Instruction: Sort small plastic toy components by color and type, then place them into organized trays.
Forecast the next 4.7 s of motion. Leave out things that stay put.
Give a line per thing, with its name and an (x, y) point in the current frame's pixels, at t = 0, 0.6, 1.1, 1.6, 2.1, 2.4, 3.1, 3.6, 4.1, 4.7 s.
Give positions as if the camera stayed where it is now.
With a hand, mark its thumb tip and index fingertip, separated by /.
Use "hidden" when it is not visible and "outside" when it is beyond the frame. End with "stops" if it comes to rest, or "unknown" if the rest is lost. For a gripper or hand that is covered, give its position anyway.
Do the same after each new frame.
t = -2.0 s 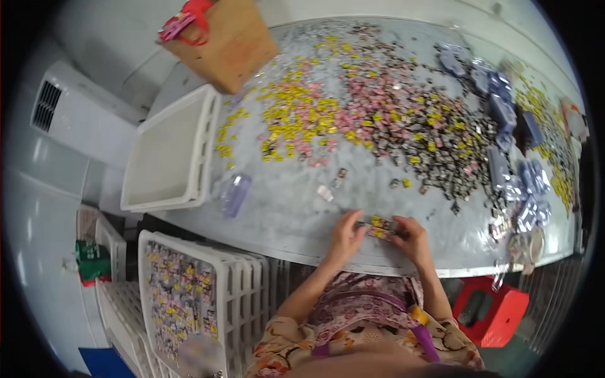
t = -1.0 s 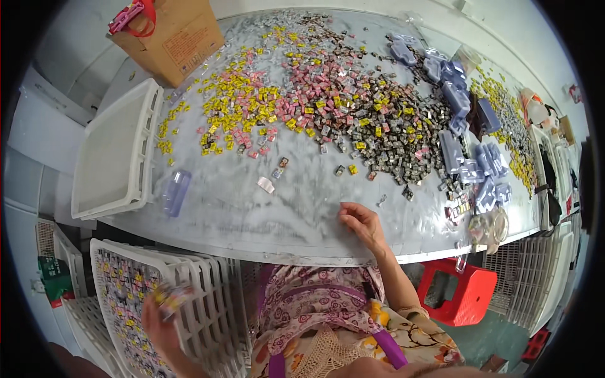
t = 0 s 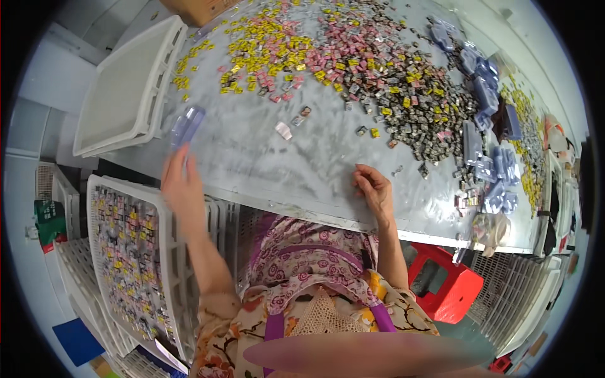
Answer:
clear plastic blister tray: hidden (178, 127) (178, 126) (319, 184) hidden hidden hidden hidden hidden (330, 178)
short row of yellow, brown and black tiles: hidden hidden hidden hidden hidden (366, 149) (356, 162) (334, 172) stops
left hand: (183, 162)/(176, 152) (176, 141)/(174, 137) (184, 135)/(179, 136) (321, 187)/(323, 181) (363, 134)/(364, 125) (357, 149)/(362, 141) (349, 163)/(353, 152) (324, 175)/(329, 166) (326, 178)/(329, 166) (273, 105)/(275, 95)
right hand: (357, 176)/(354, 166) (361, 171)/(357, 164) (393, 142)/(393, 132) (375, 156)/(379, 144) (372, 161)/(377, 148) (371, 161)/(373, 145) (355, 170)/(360, 157) (336, 182)/(339, 167) (338, 182)/(340, 168) (348, 164)/(349, 152)

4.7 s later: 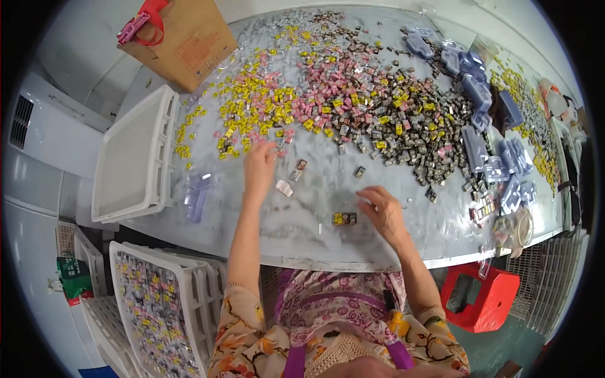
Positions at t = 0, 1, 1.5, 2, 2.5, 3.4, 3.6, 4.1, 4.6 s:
left hand: (278, 158)/(278, 149) (299, 138)/(302, 127) (291, 172)/(294, 158) (314, 121)/(317, 110) (324, 157)/(330, 148) (332, 184)/(338, 172) (319, 183)/(326, 168) (341, 183)/(345, 169) (341, 191)/(348, 178)
right hand: (359, 207)/(358, 194) (322, 166)/(314, 159) (354, 138)/(347, 131) (351, 143)/(347, 136) (344, 156)/(345, 147) (368, 190)/(372, 180) (364, 194)/(367, 181) (363, 190)/(364, 176) (369, 190)/(365, 178)

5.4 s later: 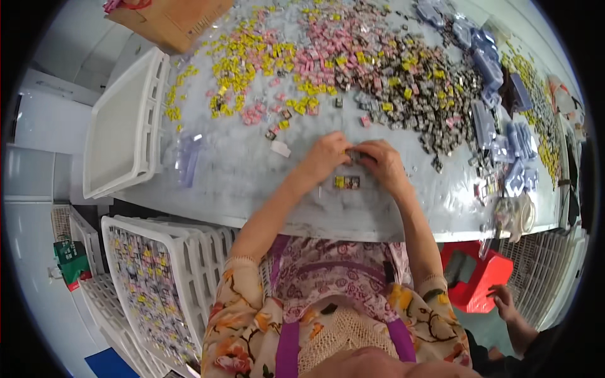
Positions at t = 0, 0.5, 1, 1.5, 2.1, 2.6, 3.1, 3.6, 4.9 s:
small black tile: hidden hidden hidden hidden hidden hidden (373, 120) (369, 152) (371, 153)
left hand: (346, 164)/(349, 150) (349, 159)/(354, 139) (343, 155)/(350, 135) (281, 107)/(279, 95) (284, 113)/(282, 99) (327, 154)/(333, 137) (332, 156)/(337, 136) (332, 158)/(335, 138) (343, 159)/(346, 138)
right hand: (363, 152)/(358, 139) (363, 155)/(360, 140) (360, 155)/(359, 140) (385, 159)/(387, 146) (385, 160)/(385, 150) (379, 123)/(375, 111) (374, 126)/(376, 116) (371, 161)/(369, 147) (371, 156)/(371, 137)

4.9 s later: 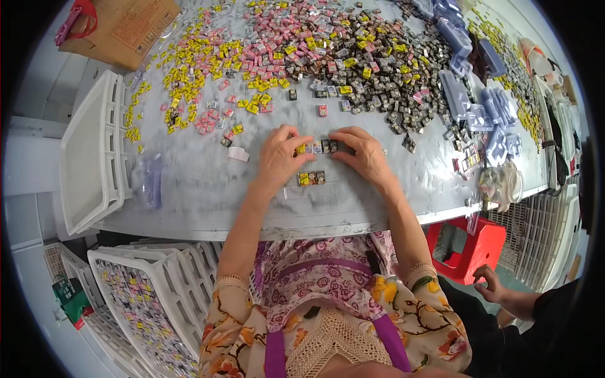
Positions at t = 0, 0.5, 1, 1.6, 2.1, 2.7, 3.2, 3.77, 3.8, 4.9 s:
long row of mixed-color tiles: (316, 147) (311, 144) (311, 144) (311, 144) (311, 144) (311, 144) (311, 144) (306, 146) (307, 146) (312, 190)
small black tile: (334, 146) (332, 142) (332, 142) (332, 142) (332, 142) (332, 142) (332, 142) (330, 145) (331, 145) (334, 189)
left hand: (305, 157)/(305, 134) (222, 127)/(220, 115) (212, 130)/(209, 120) (248, 82)/(248, 73) (258, 74)/(256, 70) (266, 152)/(273, 147) (267, 157)/(267, 142) (285, 156)/(285, 139) (285, 157)/(285, 140) (294, 198)/(292, 184)
right hand: (334, 149)/(332, 129) (339, 145)/(339, 127) (344, 135)/(342, 125) (346, 135)/(342, 128) (345, 132)/(341, 128) (344, 135)/(340, 128) (340, 147)/(337, 131) (330, 153)/(328, 135) (329, 154)/(327, 136) (332, 197)/(330, 180)

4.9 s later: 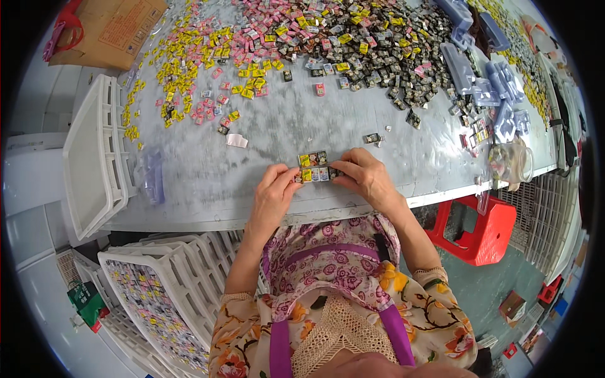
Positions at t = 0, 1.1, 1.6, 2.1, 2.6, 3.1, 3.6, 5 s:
long row of mixed-color tiles: (316, 175) (312, 152) hidden hidden hidden (311, 151) hidden hidden
small black tile: (339, 172) (337, 150) (337, 149) (337, 149) (337, 149) (337, 148) (337, 148) hidden
left hand: (298, 183)/(296, 169) (298, 163)/(292, 150) (320, 157)/(322, 138) (318, 158)/(322, 138) (316, 160)/(321, 138) (309, 161)/(293, 122) (320, 171)/(318, 139) (314, 166)/(319, 139)
right hand: (338, 180)/(335, 163) (341, 159)/(339, 152) (340, 156)/(342, 151) (336, 156)/(334, 140) (337, 164)/(331, 151) (342, 164)/(341, 131) (339, 157)/(333, 139) (341, 168)/(329, 147)

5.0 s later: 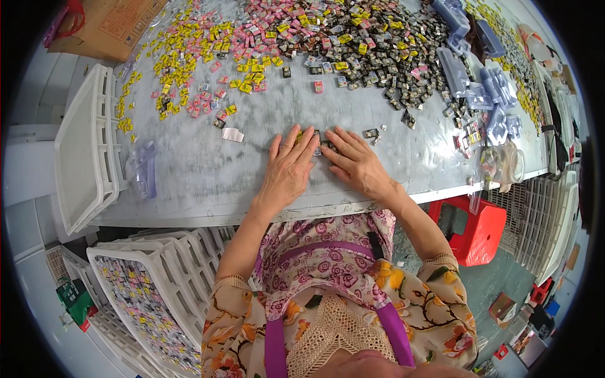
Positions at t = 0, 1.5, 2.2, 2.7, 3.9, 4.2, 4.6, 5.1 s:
clear plastic blister tray: (314, 146) (305, 164) (299, 160) (296, 156) stops
short row of yellow, brown and black tiles: (309, 136) (302, 154) (295, 151) stops
long row of mixed-color tiles: hidden (307, 168) (301, 164) hidden (292, 161) stops
small black tile: hidden (334, 158) (324, 155) (321, 157) (337, 99) stops
small pink tile: (318, 86) (318, 86) (318, 86) (318, 86) (318, 86) (318, 84) (322, 149) (328, 149)
left hand: (309, 165)/(315, 137) (279, 161)/(287, 151) (275, 160)/(278, 147) (306, 182)/(305, 161) (329, 195)/(320, 164) (327, 193)/(320, 164) (318, 201)/(322, 188) (319, 192)/(317, 174)
right hand: (336, 167)/(325, 146) (329, 173)/(324, 141) (324, 173)/(320, 142) (331, 163)/(327, 149) (336, 93)/(335, 86) (323, 89)/(321, 80) (328, 154)/(324, 141) (333, 150)/(331, 144)

